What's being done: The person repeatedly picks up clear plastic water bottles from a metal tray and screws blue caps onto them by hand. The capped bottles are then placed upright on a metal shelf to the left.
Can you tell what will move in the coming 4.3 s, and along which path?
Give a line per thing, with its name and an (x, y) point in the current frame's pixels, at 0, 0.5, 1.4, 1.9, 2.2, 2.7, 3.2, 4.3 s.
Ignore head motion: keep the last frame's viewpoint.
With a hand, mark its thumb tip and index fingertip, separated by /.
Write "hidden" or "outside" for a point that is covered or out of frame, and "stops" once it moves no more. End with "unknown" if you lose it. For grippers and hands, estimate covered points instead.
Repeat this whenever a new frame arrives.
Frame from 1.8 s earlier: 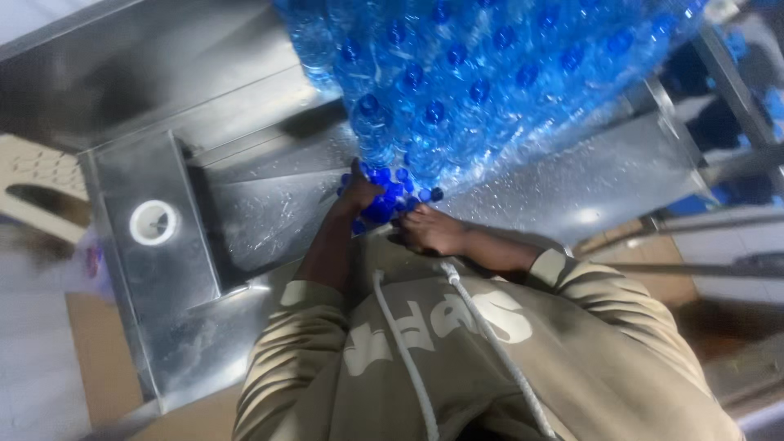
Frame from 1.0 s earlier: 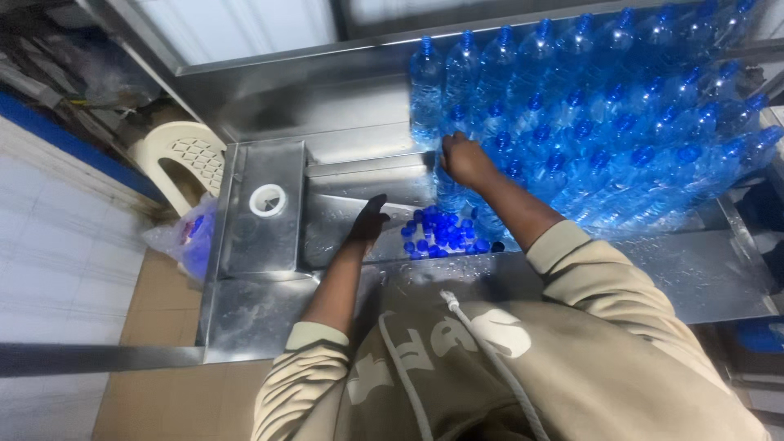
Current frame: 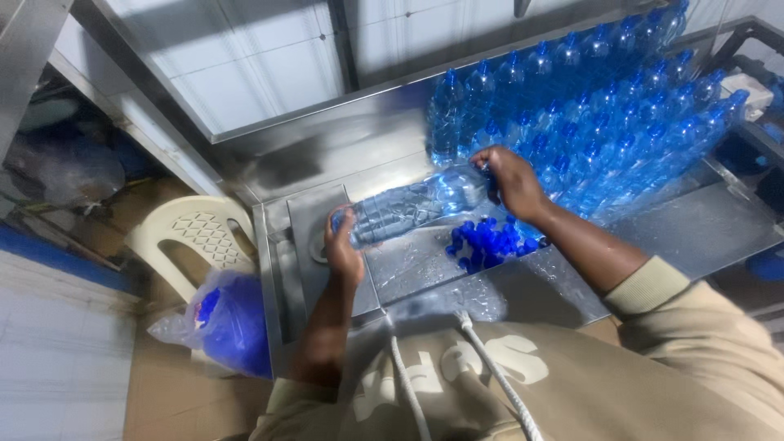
clear plastic water bottle: (410, 206) (425, 220) (418, 202) (439, 207) (374, 153) (245, 176) stops
blue bottle cap: hidden hidden hidden hidden (391, 130) (218, 137) (222, 144) (219, 144)
left hand: (348, 208)/(339, 202) (361, 225)/(366, 232) (344, 207)/(346, 204) (411, 262)/(399, 250) (386, 164)/(340, 131) (262, 140)/(190, 140) (282, 162)/(204, 149) (324, 201)/(367, 203)
right hand: (491, 152)/(474, 163) (478, 197)/(488, 184) (519, 150)/(508, 169) (497, 144)/(511, 180) (375, 136)/(389, 133) (452, 258)/(459, 262) (501, 128)/(508, 108) (495, 163)/(475, 154)

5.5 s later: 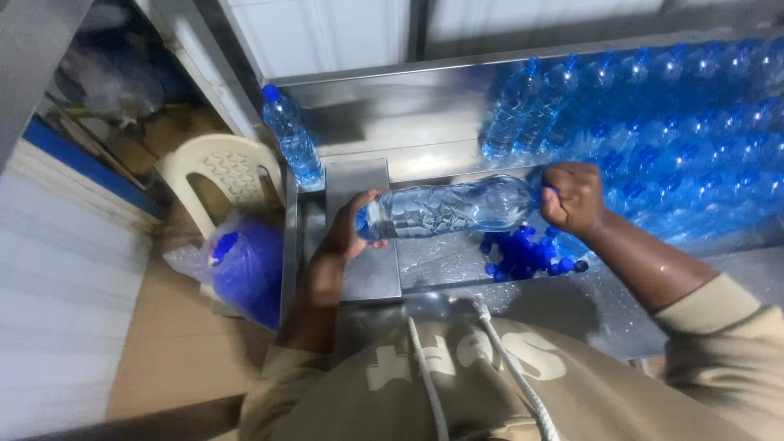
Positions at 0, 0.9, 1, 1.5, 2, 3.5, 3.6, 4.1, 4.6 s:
clear plastic water bottle: (451, 206) (353, 122) (340, 127) (322, 124) stops
clear plastic water bottle: hidden hidden hidden hidden hidden (474, 230) (465, 217) (462, 199) (456, 185)
blue bottle cap: (548, 196) (374, 95) (347, 107) (312, 94) stops
blue bottle cap: hidden hidden hidden hidden (512, 145) hidden hidden (553, 167) hidden
left hand: (374, 193)/(387, 200) (370, 142)/(328, 116) (365, 134)/(319, 115) (343, 113)/(286, 107) (372, 138)/(331, 129) (404, 207)/(406, 216) (409, 211)/(402, 210) (401, 209)/(388, 201) (424, 218)/(424, 213)
right hand: (539, 196)/(548, 199) (350, 88)/(362, 81) (323, 109)/(335, 95) (472, 247)/(476, 247) (514, 138)/(501, 137) (535, 224)/(543, 210) (530, 196)/(536, 197) (560, 161)/(545, 181) (507, 120)/(517, 157)

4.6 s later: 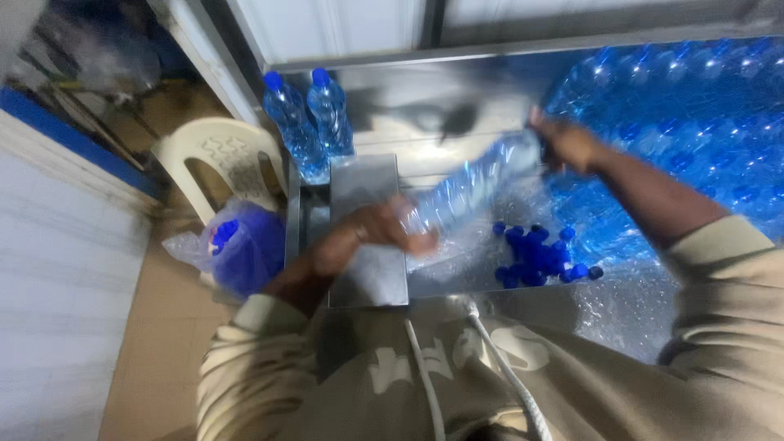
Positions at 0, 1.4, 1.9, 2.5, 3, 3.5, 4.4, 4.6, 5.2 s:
clear plastic water bottle: (472, 187) (373, 114) stops
clear plastic water bottle: hidden hidden (619, 233) (561, 242) (486, 229) (483, 223) (502, 217) (467, 135) (407, 112)
blue bottle cap: hidden hidden hidden hidden (616, 239) (608, 213) (542, 102) (528, 79) (414, 71)
left hand: (436, 221)/(436, 217) (466, 164)/(453, 154) (500, 195)/(488, 182) (476, 205)/(489, 231) (411, 205)/(420, 218) (410, 211)/(406, 206) (446, 249)/(461, 264) (432, 202)/(459, 192) (450, 154)/(434, 103)
right hand: (530, 117)/(537, 156) (533, 217)/(532, 209) (618, 188)/(631, 185) (588, 210)/(585, 197) (567, 233)/(564, 200) (564, 204)/(561, 193) (550, 150)/(550, 173) (498, 84)/(503, 84) (440, 179)/(446, 155)

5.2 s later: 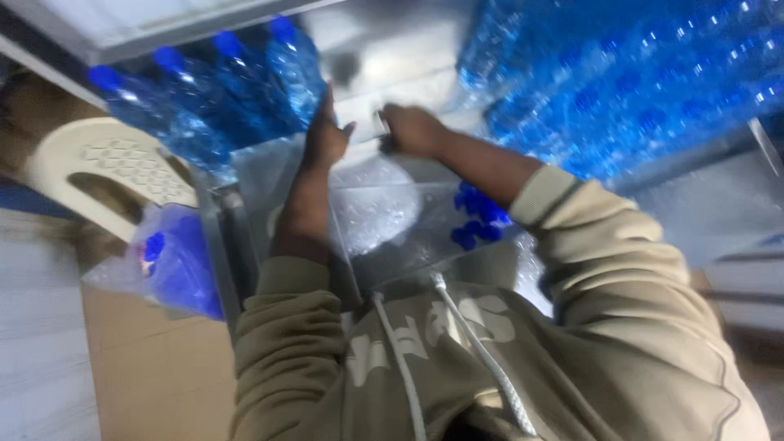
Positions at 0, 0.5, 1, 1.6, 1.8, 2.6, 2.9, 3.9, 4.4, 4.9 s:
clear plastic water bottle: hidden hidden (539, 133) (453, 181) (427, 198) (408, 219) (394, 234) (213, 187) (199, 173) (201, 182)
blue bottle cap: hidden hidden hidden hidden (514, 152) (502, 190) (497, 207) (183, 162) (168, 152) (160, 155)
left hand: (369, 113)/(334, 55) (399, 149)/(370, 111) (420, 187)/(386, 157) (378, 199)/(387, 184) (385, 231)/(346, 199) (340, 241)/(345, 239) (303, 243)/(326, 241) (249, 178)/(173, 173) (254, 181)/(189, 171) (262, 200)/(214, 187)
right hand: (363, 149)/(363, 118) (469, 176)/(478, 172) (524, 92)/(544, 80) (536, 116)/(514, 116) (511, 119)/(486, 124) (468, 160)/(468, 150) (478, 231)/(482, 183) (248, 172)/(234, 127) (464, 233)/(469, 235) (546, 46)/(592, 5)

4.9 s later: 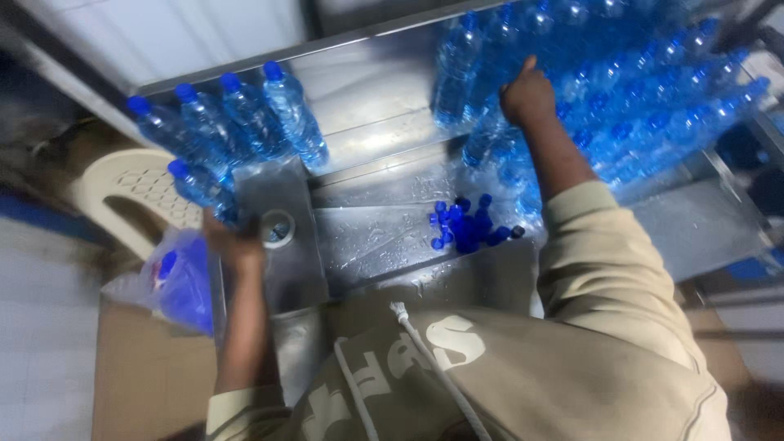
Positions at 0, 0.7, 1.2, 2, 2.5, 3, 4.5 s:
clear plastic water bottle: hidden (448, 159) (352, 219) (330, 241) (324, 283) (206, 236) (207, 226)
blue bottle cap: hidden hidden (423, 176) (392, 195) (288, 196) (188, 196) (175, 209)
left hand: (254, 207)/(215, 194) (330, 209)/(324, 219) (292, 231)/(282, 227) (250, 259)/(269, 261) (322, 350)/(307, 352) (176, 256)/(195, 236) (292, 215)/(242, 210)
right hand: (496, 86)/(532, 54) (438, 131)/(443, 122) (418, 174)/(413, 162) (392, 189)/(398, 188) (363, 201)/(383, 221) (188, 204)/(182, 189) (548, 117)/(565, 107)

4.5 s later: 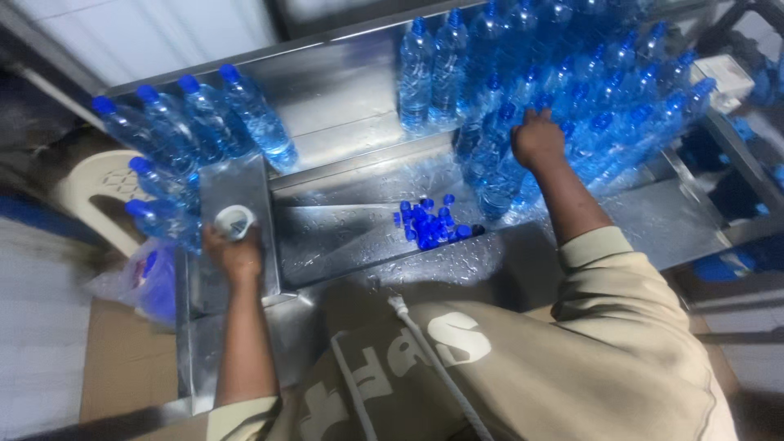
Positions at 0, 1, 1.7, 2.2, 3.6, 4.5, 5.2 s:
clear plastic water bottle: (508, 175) (332, 234) (271, 239) (232, 262) (173, 262) (166, 267) (166, 267)
clear plastic water bottle: hidden hidden hidden hidden hidden (469, 162) (332, 234)
blue bottle cap: hidden (395, 198) (329, 184) (303, 201) (143, 249) (130, 244) (130, 244)
left hand: (257, 220)/(209, 215) (270, 255)/(272, 235) (223, 263)/(220, 254) (195, 300)/(171, 283) (207, 255)/(136, 258) (330, 228)/(312, 222) (275, 259)/(281, 256)
right hand: (503, 127)/(521, 118) (389, 176)/(368, 182) (317, 163)/(327, 167) (306, 175)/(324, 208) (391, 222)/(395, 215) (462, 141)/(471, 132) (384, 187)/(383, 176)

